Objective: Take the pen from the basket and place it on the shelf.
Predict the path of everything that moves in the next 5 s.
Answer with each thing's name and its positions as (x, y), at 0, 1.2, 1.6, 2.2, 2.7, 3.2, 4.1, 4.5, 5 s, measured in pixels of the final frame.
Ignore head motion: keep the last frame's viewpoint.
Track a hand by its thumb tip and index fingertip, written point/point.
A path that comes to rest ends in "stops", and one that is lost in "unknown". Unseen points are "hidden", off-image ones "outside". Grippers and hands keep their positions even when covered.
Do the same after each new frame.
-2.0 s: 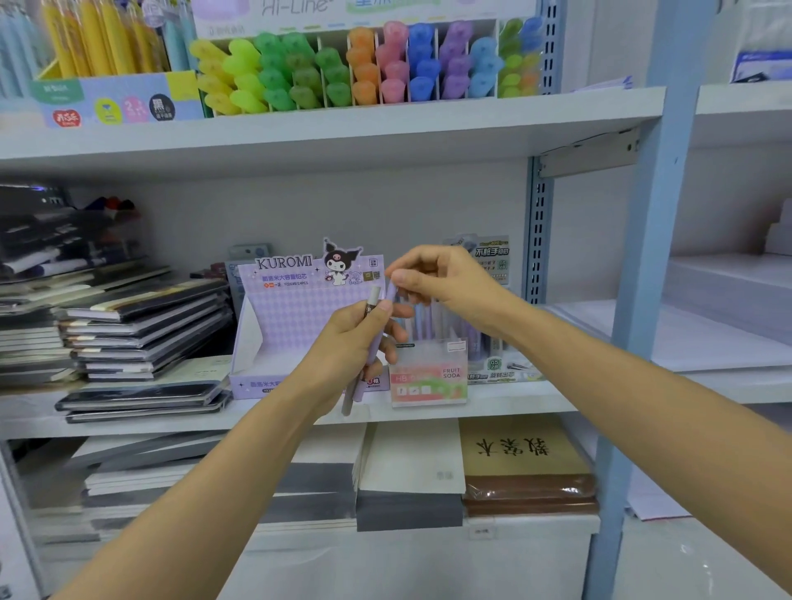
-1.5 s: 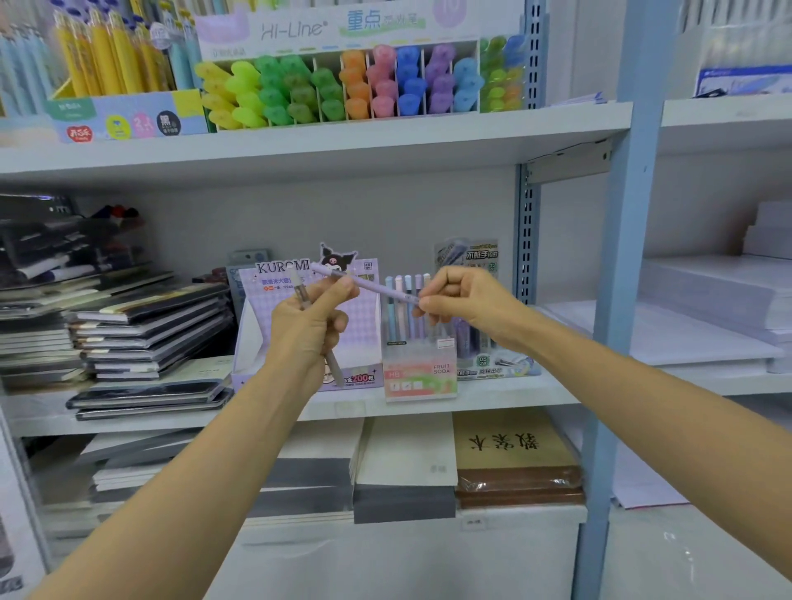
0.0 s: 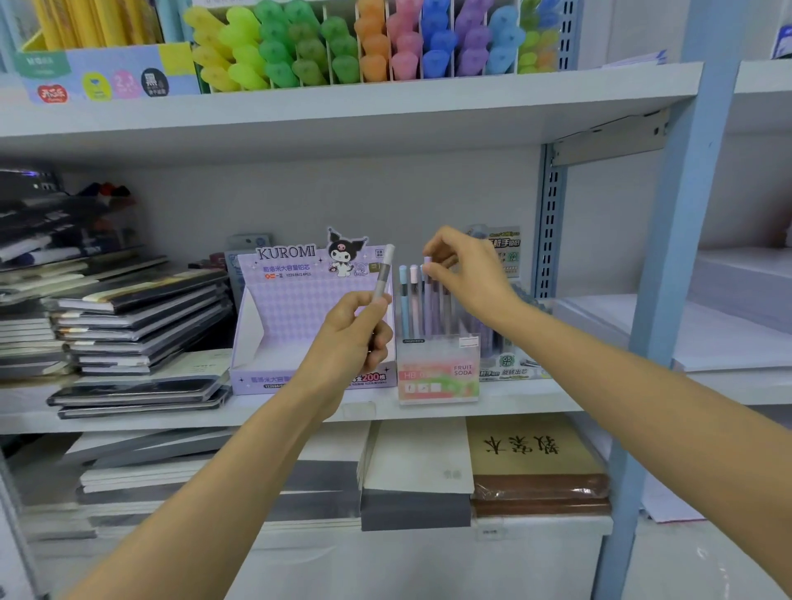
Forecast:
grey pen with white cap: (375, 303) (445, 301) stops
left hand: (380, 297)/(391, 301) (427, 387)/(428, 331) (424, 388)/(428, 333) (370, 479)/(377, 437) outside outside outside outside outside
right hand: (426, 264)/(427, 256) (450, 265)/(445, 271) (440, 265)/(443, 259) (389, 420)/(383, 430) outside outside outside outside outside

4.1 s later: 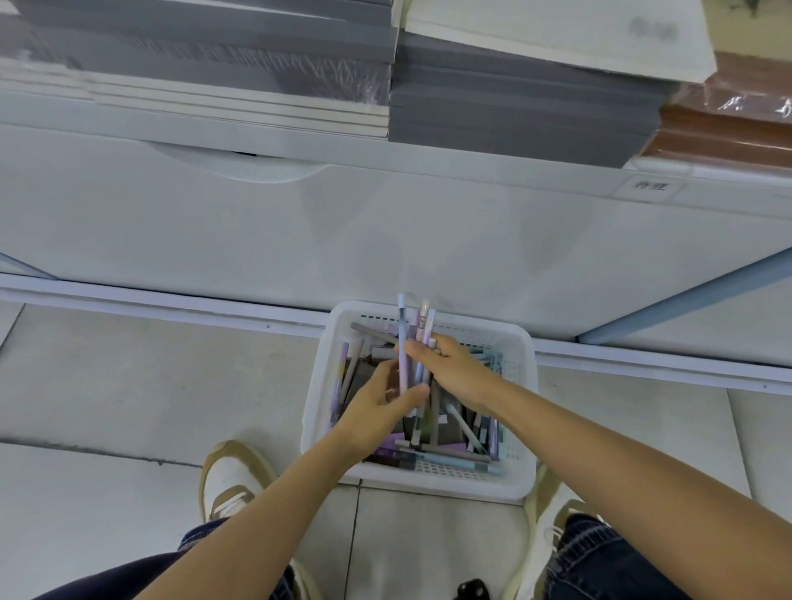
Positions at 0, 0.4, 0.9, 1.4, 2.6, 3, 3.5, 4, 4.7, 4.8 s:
blue-lilac gradient pen: (403, 346) (399, 348) (409, 362) (429, 326) hidden hidden hidden hidden hidden hidden
left hand: (427, 386)/(420, 364) (413, 380)/(415, 396) (412, 397)/(411, 402) (372, 340)/(371, 379) unknown
right hand: (404, 340)/(390, 346) (401, 341)/(393, 335) (427, 328)/(413, 336) (459, 304)/(444, 311) unknown

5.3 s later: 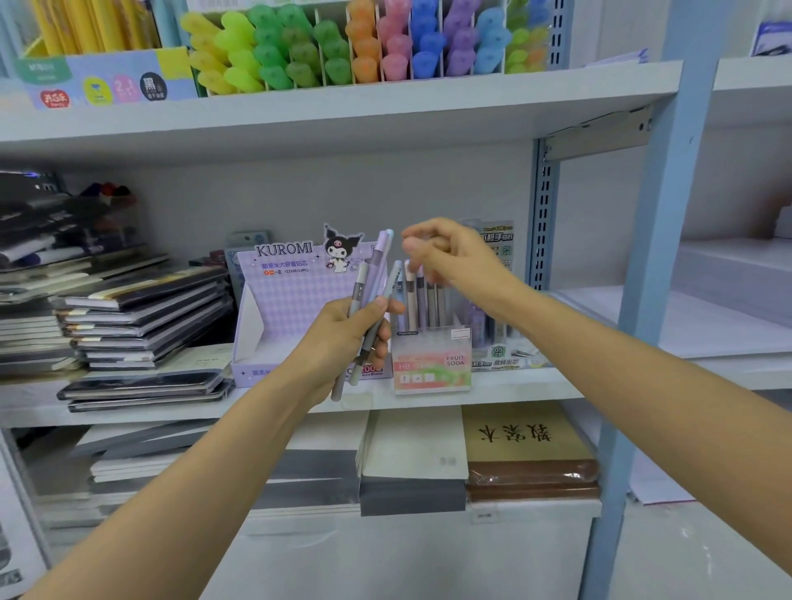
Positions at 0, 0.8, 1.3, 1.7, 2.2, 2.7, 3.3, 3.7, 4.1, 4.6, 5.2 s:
pale blue-grey pen: (376, 319) (405, 292) (406, 282) (412, 292) (431, 275) (426, 295) stops
grey pen with white cap: (350, 329) (323, 290) (339, 294) (355, 294) (364, 301) (372, 311) (381, 301) (445, 235) (445, 291) (436, 298) (434, 298)
lavender pen: (369, 288) (331, 263) (347, 257) (368, 251) (367, 272) (374, 280) (388, 276) (373, 283) (387, 298) (392, 297) (422, 259)
blue-lilac gradient pen: (375, 286) (363, 269) (355, 257) (375, 251) (374, 268) (362, 278) (376, 272) (364, 273) (378, 289) (383, 290) (389, 280)
left hand: (384, 296)/(405, 311) (350, 268)/(370, 284) (392, 269)/(388, 275) (401, 272)/(387, 290) (369, 275)/(377, 295) (378, 276)/(378, 296) (391, 274)/(397, 289) (378, 273)/(383, 289) (389, 289)/(393, 311) (392, 293)/(399, 314) (405, 281)/(410, 300)
right hand: (406, 246)/(402, 239) (436, 293)/(423, 298) (415, 304)/(406, 310) (416, 249)/(407, 248) (442, 236)/(438, 233) (426, 269)/(424, 251) (397, 270)/(395, 277) (489, 202)/(474, 201) (456, 256)/(448, 263) (435, 268)/(436, 264) (456, 218)/(446, 218)

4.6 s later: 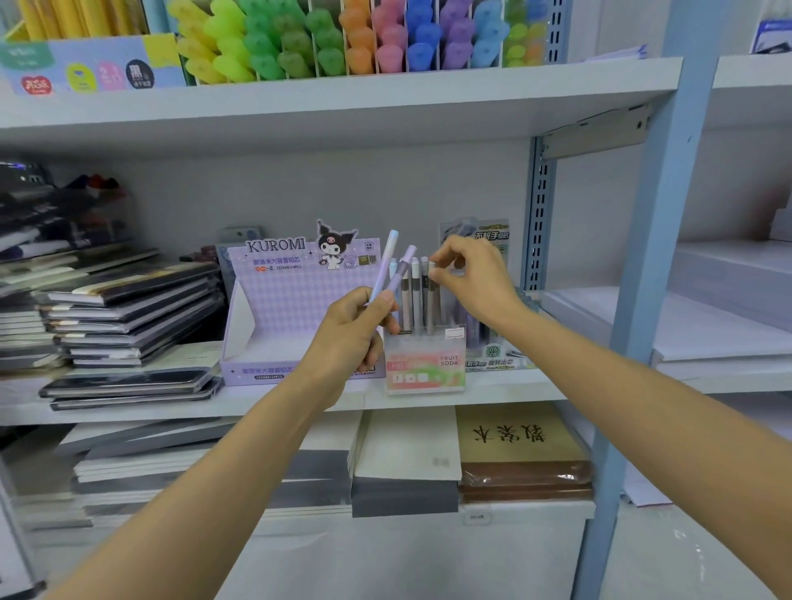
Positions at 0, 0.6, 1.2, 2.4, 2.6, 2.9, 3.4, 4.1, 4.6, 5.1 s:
lavender pen: (386, 294) (417, 257) (448, 291) (442, 298) (440, 299) (440, 299) (440, 299) hidden hidden hidden
blue-lilac gradient pen: (376, 287) (383, 277) (390, 286) (372, 265) (390, 271) (430, 251) (447, 296) (438, 292) hidden hidden
left hand: (386, 291)/(393, 312) (399, 278)/(404, 298) (389, 293)/(407, 301) (364, 263)/(367, 254) (391, 261)/(393, 236) (415, 284)/(411, 258) (414, 375)/(420, 322) (390, 405)/(394, 348) outside outside
right hand: (430, 266)/(432, 262) (452, 215)/(442, 214) (455, 248)/(449, 256) (425, 289)/(423, 285) (419, 239)/(407, 228) (437, 215)/(424, 219) (445, 264)/(446, 273) (427, 311)/(419, 311) outside outside

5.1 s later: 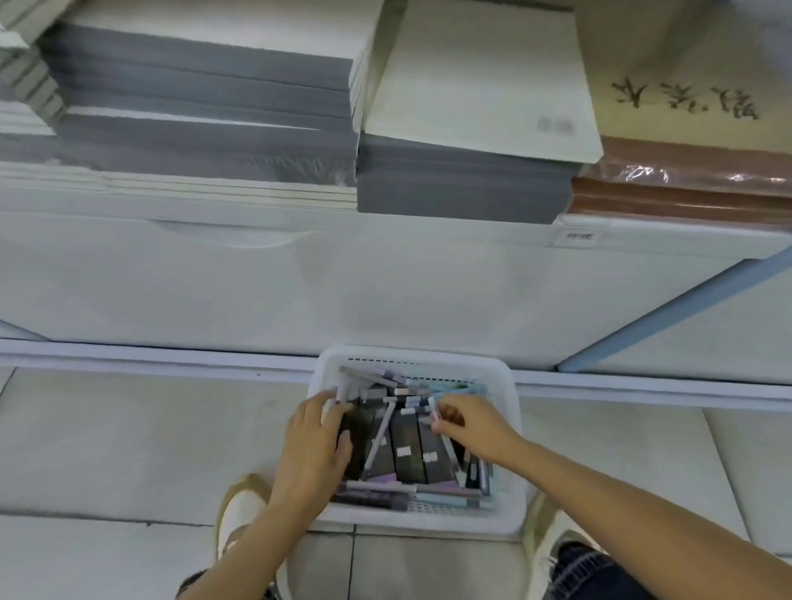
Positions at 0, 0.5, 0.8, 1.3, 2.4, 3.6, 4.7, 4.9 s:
light blue pen: hidden hidden hidden hidden (412, 389) (413, 350) hidden hidden
bunch of pastel pens: hidden (376, 400) (376, 392) (408, 397) (397, 411) (356, 395) hidden hidden
left hand: (347, 436)/(350, 407) (375, 412)/(383, 426) (381, 397)/(385, 409) (439, 423)/(407, 396) (408, 414)/(404, 429) (401, 388)/(394, 393) unknown
right hand: (431, 424)/(444, 432) (453, 412)/(445, 382) (452, 403)/(444, 389) (437, 414)/(436, 409) (416, 369)/(411, 383) (408, 346)/(395, 343) unknown

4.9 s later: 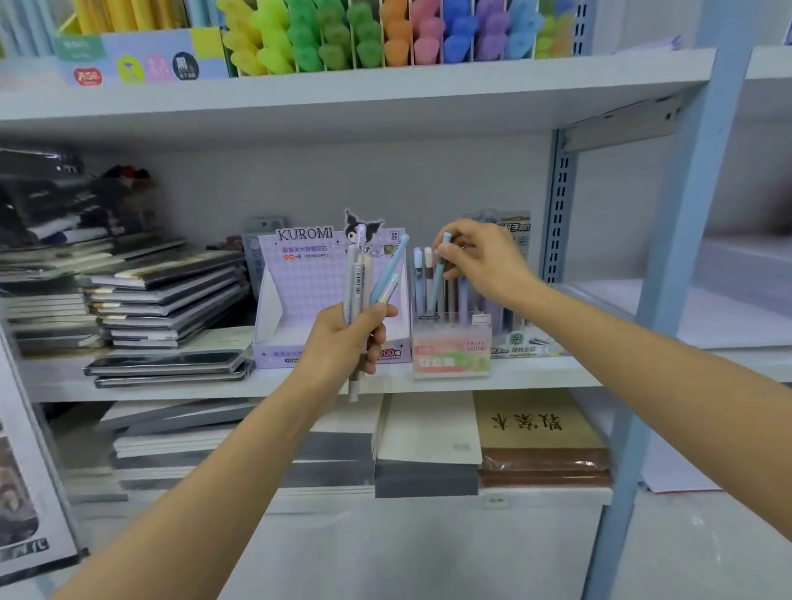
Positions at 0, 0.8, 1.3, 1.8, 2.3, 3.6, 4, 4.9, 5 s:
light blue pen: (438, 275) (419, 291) (430, 286) stops
light blue pen: (381, 285) (380, 286) (403, 272) (377, 283) (416, 314) (440, 290) stops
purple-yellow gradient pen: (359, 278) (357, 278) (370, 282) (313, 264) (385, 248) (403, 276) (416, 250) (438, 260) (459, 241)
bunch of pastel pens: (355, 317) (353, 317) (351, 320) (318, 296) (370, 291) (370, 310) (344, 309) (384, 286) (378, 291)
left hand: (383, 303)/(397, 315) (380, 303)/(395, 313) (393, 307)/(388, 322) (363, 257)/(358, 273) (418, 270)/(408, 292) (403, 289)/(410, 298) (385, 286)/(373, 300) (412, 267)/(413, 276) (399, 274)/(402, 278)
right hand: (445, 246)/(438, 249) (420, 260)/(420, 257) (440, 220)/(435, 232) (421, 329)/(422, 316) (419, 242)/(411, 244) (433, 217)/(421, 222) (464, 235)/(459, 230) (445, 221)/(434, 222) (479, 197)/(469, 199)

